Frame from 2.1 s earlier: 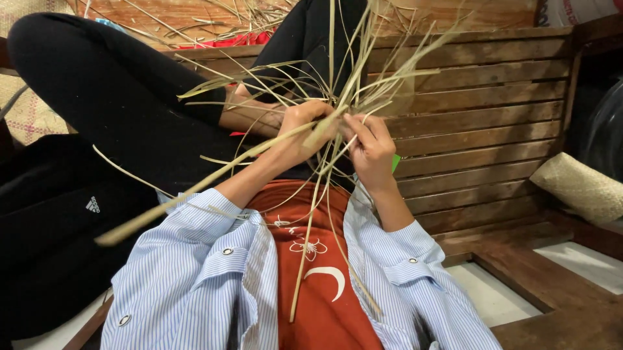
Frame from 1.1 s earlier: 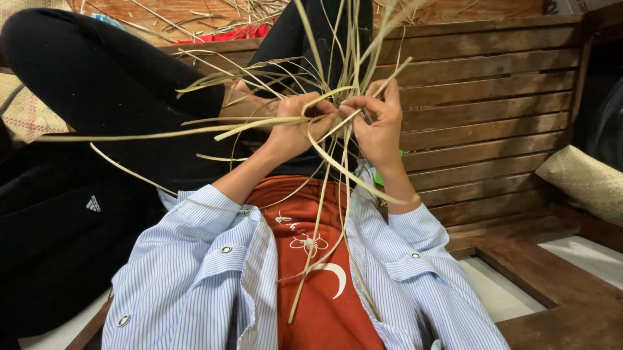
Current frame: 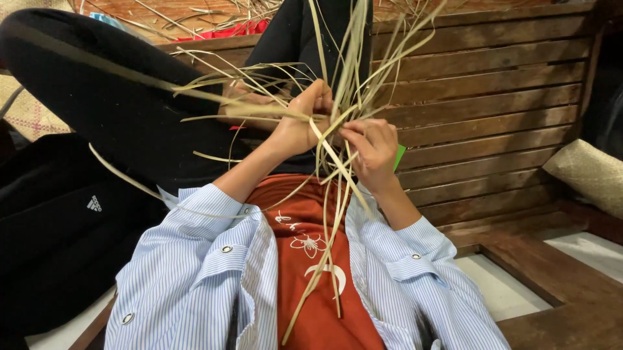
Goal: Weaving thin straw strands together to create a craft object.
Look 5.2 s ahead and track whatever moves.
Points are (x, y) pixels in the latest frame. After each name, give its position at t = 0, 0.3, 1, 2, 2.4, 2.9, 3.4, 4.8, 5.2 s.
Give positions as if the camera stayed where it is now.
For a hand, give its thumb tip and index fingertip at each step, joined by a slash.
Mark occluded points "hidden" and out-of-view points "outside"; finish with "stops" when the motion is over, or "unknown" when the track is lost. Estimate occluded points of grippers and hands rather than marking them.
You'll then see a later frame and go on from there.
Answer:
partly woven straw craft with long loose strands: (337, 122) (347, 123) (352, 123) (339, 130) (336, 129) (342, 132) (345, 129) (343, 132) (334, 137)
left hand: (335, 121)/(330, 107) (339, 127)/(339, 115) (338, 125)/(340, 106) (330, 127)/(333, 110) (331, 127)/(331, 110) (334, 134)/(342, 111) (342, 134)/(342, 109) (337, 139)/(339, 111) (327, 139)/(330, 120)
right hand: (340, 134)/(339, 134) (352, 116)/(353, 120) (351, 122)/(357, 117) (337, 145)/(339, 143) (338, 143)/(342, 140) (354, 142)/(351, 136) (351, 120)/(352, 122) (347, 131)/(369, 123) (337, 150)/(340, 152)

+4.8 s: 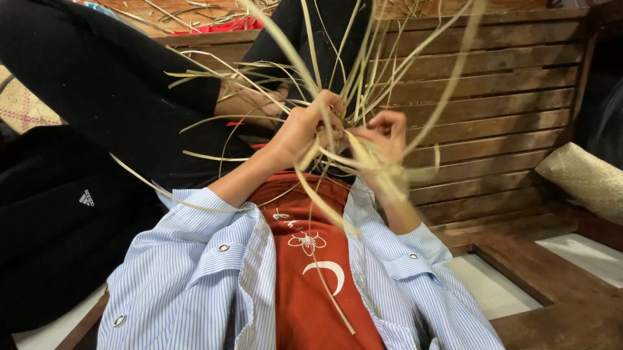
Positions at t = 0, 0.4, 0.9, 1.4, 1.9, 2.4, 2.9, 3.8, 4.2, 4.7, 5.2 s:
partly woven straw craft with long loose strands: (343, 131) (334, 136) (334, 139) (340, 132) (369, 105) (361, 97) (359, 99) (353, 91) (366, 103) (358, 100) (343, 97)
left hand: (337, 138)/(340, 110) (326, 138)/(331, 119) (331, 136)/(331, 108) (336, 141)/(339, 106) (353, 112)/(370, 77) (349, 107)/(354, 74) (348, 103)/(353, 74) (358, 112)/(362, 62) (356, 114)/(362, 72) (350, 109)/(356, 77) (343, 119)/(348, 74)
right hand: (347, 131)/(369, 123) (336, 149)/(340, 152) (334, 152)/(337, 144) (345, 129)/(348, 124) (374, 121)/(387, 113) (364, 105)/(372, 96) (362, 109)/(367, 98) (534, 37)/(498, 21) (361, 107)/(373, 85) (323, 122)/(352, 98) (367, 156)/(379, 135)

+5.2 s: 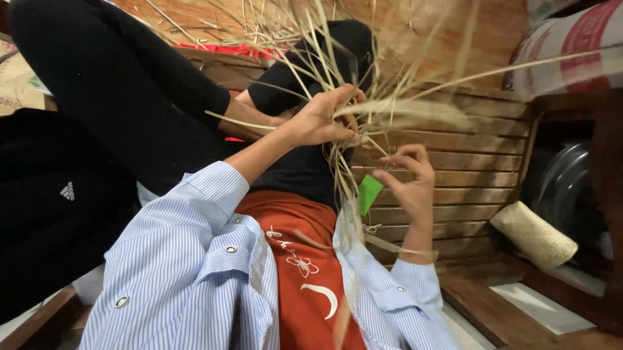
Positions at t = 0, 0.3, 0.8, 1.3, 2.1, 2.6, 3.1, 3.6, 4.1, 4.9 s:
partly woven straw craft with long loose strands: (356, 122) (355, 123) (355, 118) (348, 121) (367, 121) (367, 117) (367, 117) (371, 112) (366, 110) (365, 105)
left hand: (353, 141)/(364, 102) (355, 141)/(366, 104) (319, 95)/(318, 96) (346, 201)/(346, 192) (357, 122)/(358, 117) (366, 122)/(363, 118) (365, 125)/(359, 118) (366, 118)/(361, 113) (361, 121)/(363, 108) (358, 104)/(358, 107)
right hand: (368, 177)/(381, 160) (357, 143)/(369, 131) (358, 130)/(366, 127) (353, 135)/(360, 134) (376, 129)/(378, 129) (375, 122)/(376, 124) (373, 125)/(376, 124) (367, 124)/(370, 120) (357, 110)/(365, 113) (370, 107)/(370, 102)

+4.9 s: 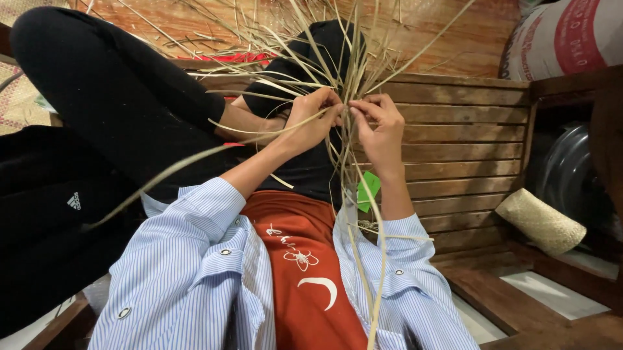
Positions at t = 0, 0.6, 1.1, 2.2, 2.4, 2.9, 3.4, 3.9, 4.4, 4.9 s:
partly woven straw craft with long loose strands: (347, 107) (344, 106) (345, 114) (350, 118) (353, 116) (352, 116) (348, 114) (345, 119) (348, 124) (352, 125)
left hand: (340, 106)/(341, 109) (340, 111)/(342, 113) (341, 109)/(340, 112) (346, 117)/(350, 116) (345, 124)/(349, 117) (344, 124)/(350, 119) (340, 114)/(345, 114) (345, 123)/(338, 126) (344, 127)/(336, 132) (347, 137)/(346, 134)
right hand: (352, 108)/(351, 103) (344, 106)/(347, 101) (341, 120)/(343, 120) (357, 114)/(353, 115) (360, 108)/(357, 109) (354, 116)/(360, 106) (352, 120)/(349, 121) (343, 137)/(346, 125) (348, 139)/(343, 133) (359, 111)/(357, 116)

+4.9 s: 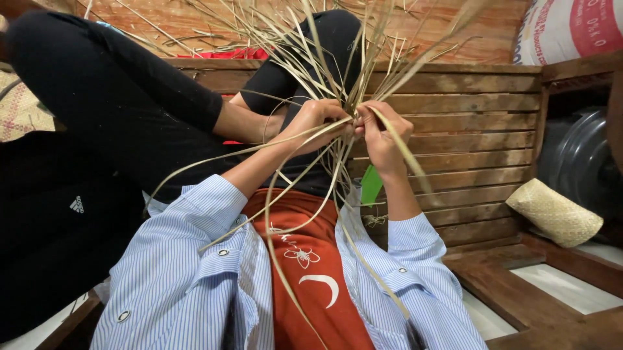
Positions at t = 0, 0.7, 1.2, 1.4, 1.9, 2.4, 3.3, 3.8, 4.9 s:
right hand: (359, 105)/(357, 110) (355, 117)/(359, 110) (342, 145)/(344, 136) (341, 144)/(351, 130) (358, 128)/(355, 126) (364, 126)/(367, 127) (354, 118)/(362, 112) (357, 128)/(358, 121) (354, 135)/(361, 125)

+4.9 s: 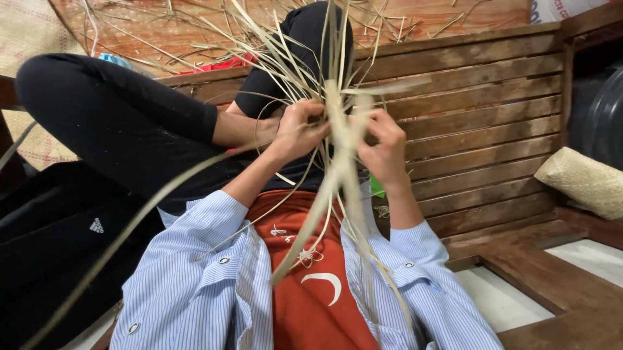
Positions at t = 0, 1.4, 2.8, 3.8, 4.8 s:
partly woven straw craft with long loose strands: (339, 119) (324, 116) (332, 119) (333, 120) (336, 109)
left hand: (336, 124)/(328, 125) (330, 107)/(338, 102) (325, 116)/(316, 118) (333, 117)/(319, 105) (333, 109)/(324, 98)
right hand: (343, 128)/(348, 118) (299, 118)/(299, 111) (333, 121)/(338, 124) (342, 133)/(335, 128) (336, 100)/(347, 78)

